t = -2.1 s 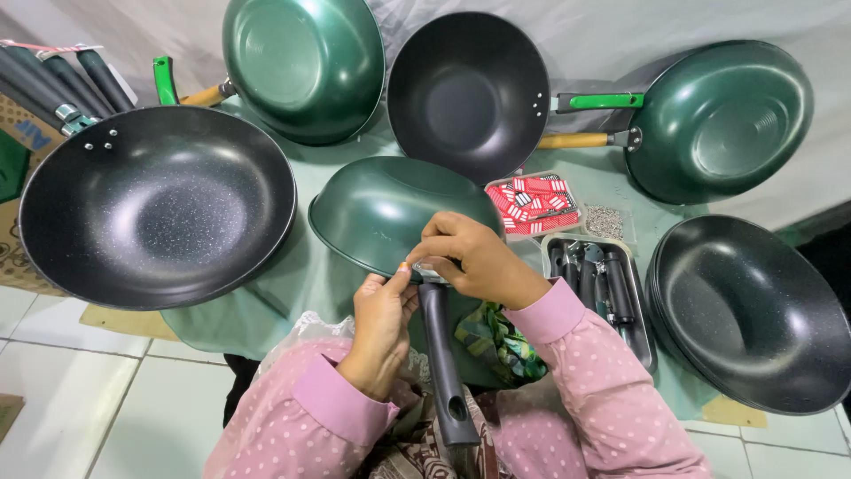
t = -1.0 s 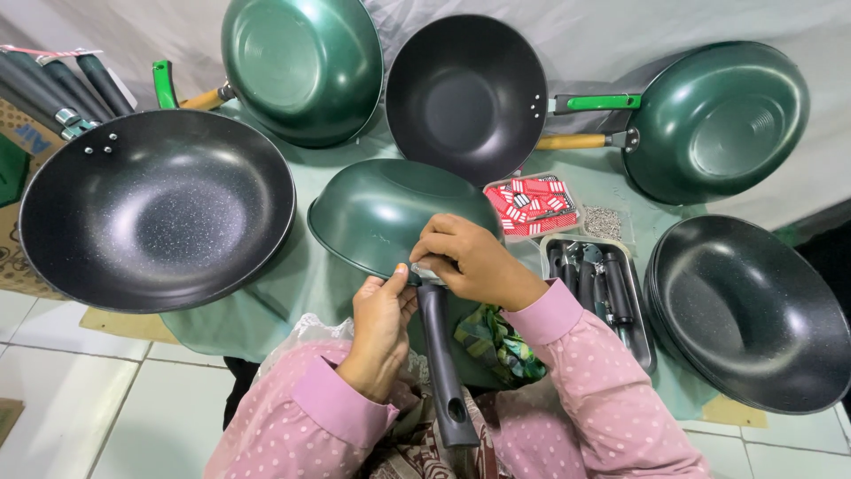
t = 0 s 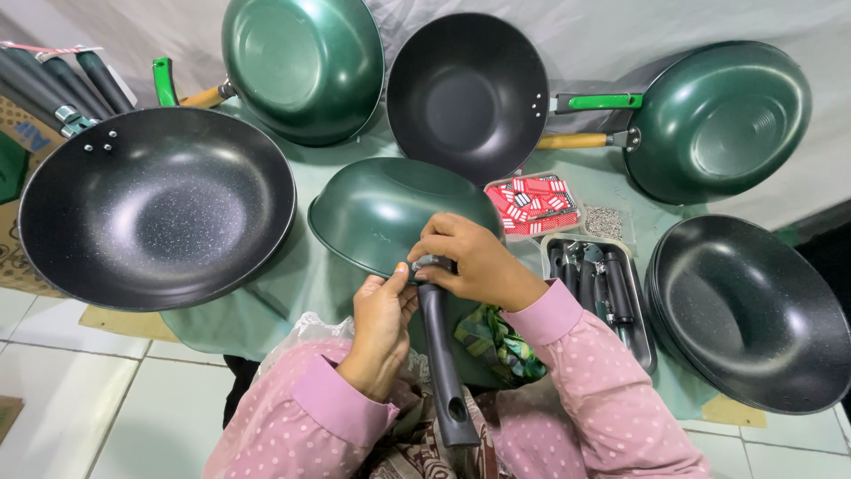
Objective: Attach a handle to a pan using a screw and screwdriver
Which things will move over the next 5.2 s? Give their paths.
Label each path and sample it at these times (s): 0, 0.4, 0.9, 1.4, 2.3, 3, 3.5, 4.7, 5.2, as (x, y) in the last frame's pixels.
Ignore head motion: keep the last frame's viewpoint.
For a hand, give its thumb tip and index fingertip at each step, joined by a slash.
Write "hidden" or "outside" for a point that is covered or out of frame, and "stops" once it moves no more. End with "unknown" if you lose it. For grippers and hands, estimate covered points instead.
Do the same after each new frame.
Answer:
right hand: (414, 273)/(416, 262) (416, 268)/(421, 266) (421, 261)/(420, 265) (417, 262)/(417, 260) (413, 266)/(422, 265) (411, 267)/(423, 265) (425, 258)/(425, 256) stops

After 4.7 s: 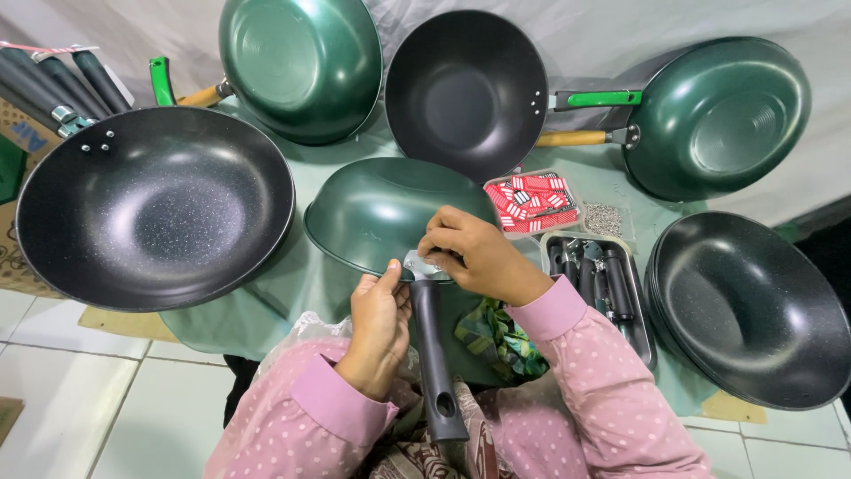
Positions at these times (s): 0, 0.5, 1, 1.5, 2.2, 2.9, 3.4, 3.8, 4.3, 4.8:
right hand: (425, 257)/(427, 256) (428, 260)/(429, 255) (427, 258)/(426, 253) (425, 260)/(431, 256) (423, 256)/(430, 256) (429, 270)/(437, 258) (432, 270)/(441, 263) stops

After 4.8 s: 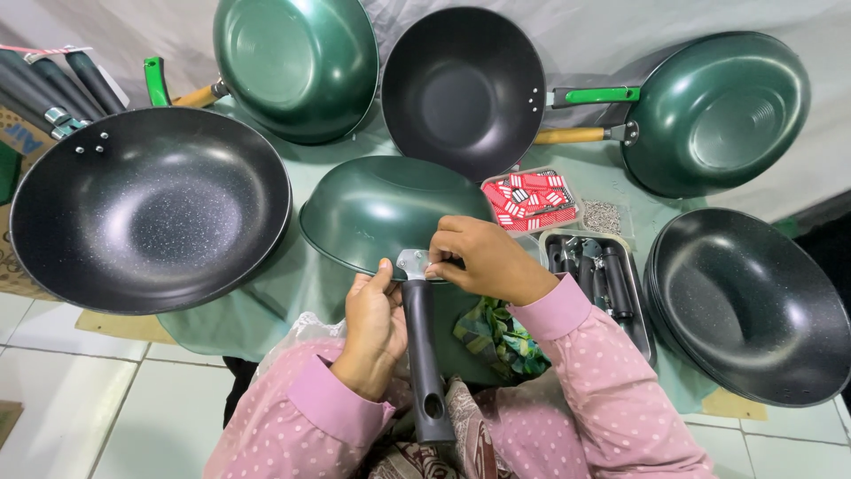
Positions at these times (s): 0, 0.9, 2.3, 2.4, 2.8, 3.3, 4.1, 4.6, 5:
right hand: (431, 270)/(443, 264) (431, 271)/(440, 265) (429, 272)/(441, 266) (430, 270)/(442, 267) (431, 271)/(443, 265) (422, 258)/(422, 252) (419, 258)/(422, 256) (425, 254)/(418, 253) (422, 258)/(426, 256)

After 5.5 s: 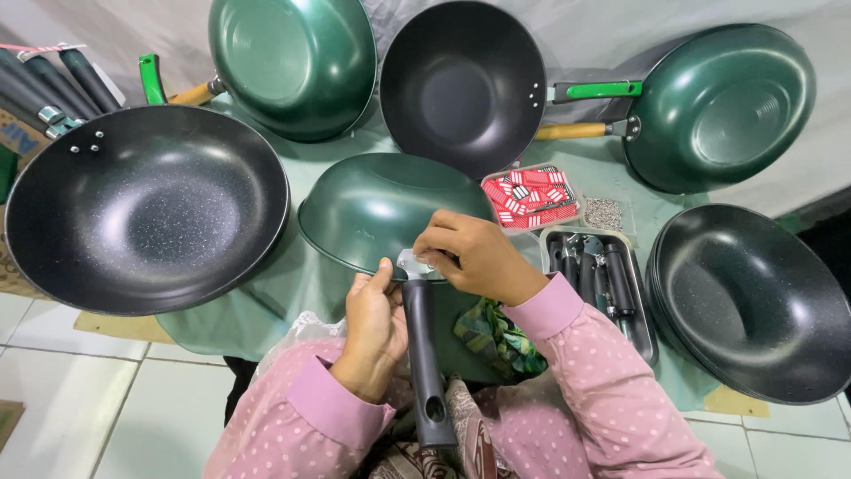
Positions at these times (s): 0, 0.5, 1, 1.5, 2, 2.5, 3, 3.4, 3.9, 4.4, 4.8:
right hand: (421, 256)/(423, 255) (421, 256)/(423, 255) (417, 255)/(431, 255) (422, 261)/(428, 256) (423, 260)/(431, 255) (414, 256)/(415, 249) (403, 264)/(408, 260) stops

